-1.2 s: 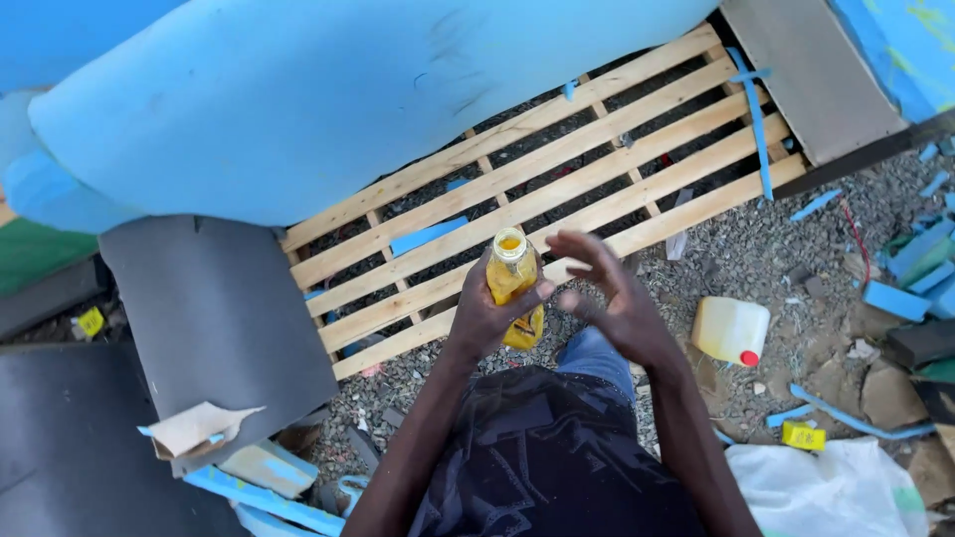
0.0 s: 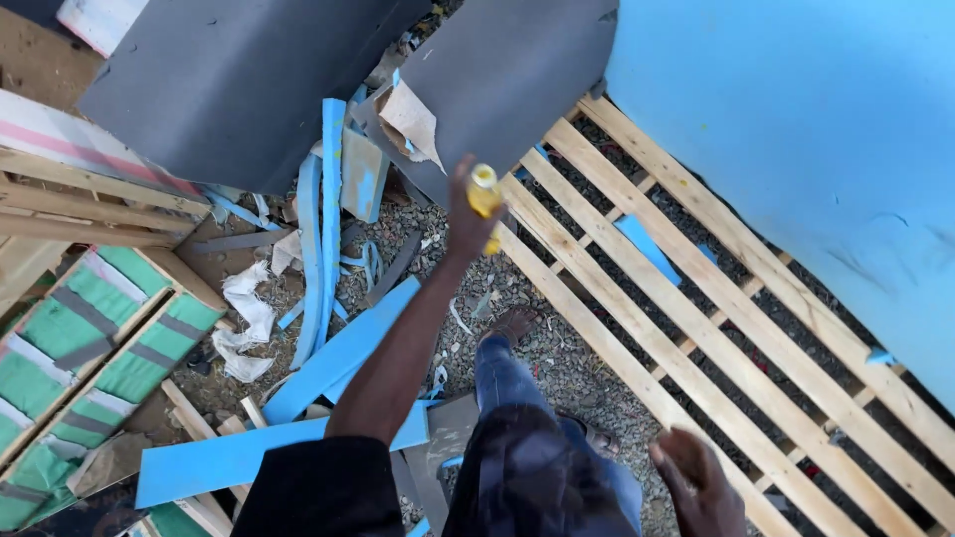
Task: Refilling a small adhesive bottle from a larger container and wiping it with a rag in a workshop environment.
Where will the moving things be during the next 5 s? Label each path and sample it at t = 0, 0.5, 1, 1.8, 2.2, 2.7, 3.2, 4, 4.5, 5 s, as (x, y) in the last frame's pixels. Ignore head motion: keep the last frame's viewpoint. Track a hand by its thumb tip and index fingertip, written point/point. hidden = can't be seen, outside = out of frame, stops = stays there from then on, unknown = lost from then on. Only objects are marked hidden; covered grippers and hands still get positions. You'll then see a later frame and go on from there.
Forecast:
small yellow adhesive bottle: (485, 204) (421, 108) (537, 204) (721, 475) (707, 453) (679, 424) (666, 417) (693, 433) (796, 494) outside
beige cloth rag: (410, 122) (406, 118) (574, 156) (774, 494) (782, 526) (789, 528) (799, 531) (788, 508) outside outside
small white bottle cap: hidden hidden hidden hidden (782, 492) (818, 512) (816, 507) (797, 477) (885, 523) outside
left hand: (507, 203)/(474, 158) (444, 110)/(416, 90) (556, 214)/(553, 181) (722, 525)/(750, 494) (706, 495)/(740, 467) (682, 469)/(708, 435) (683, 454)/(730, 403) (702, 480)/(720, 429) outside/(812, 490) outside

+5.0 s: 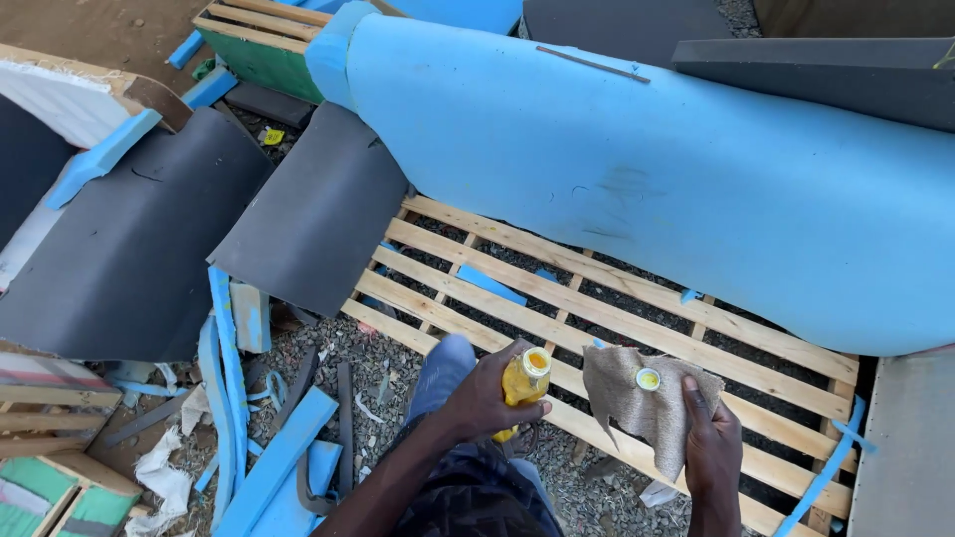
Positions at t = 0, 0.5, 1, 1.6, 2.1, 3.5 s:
small yellow adhesive bottle: (522, 383) (526, 370) (554, 352) (552, 377) (541, 372) (572, 401)
beige cloth rag: (645, 400) (610, 384) (639, 388) (650, 414) (663, 411) (692, 453)
small white bottle cap: (648, 379) (616, 361) (636, 368) (668, 399) (692, 398) (691, 433)
left hand: (551, 408)/(541, 366) (558, 390)/(538, 361) (582, 383)/(585, 334) (568, 404)/(575, 367) (560, 394)/(584, 324) (594, 437)/(594, 406)
right hand: (683, 377)/(669, 396) (653, 360)/(636, 375) (684, 361)/(668, 359) (726, 398)/(704, 397) (753, 417)/(726, 414) (754, 457)/(732, 432)

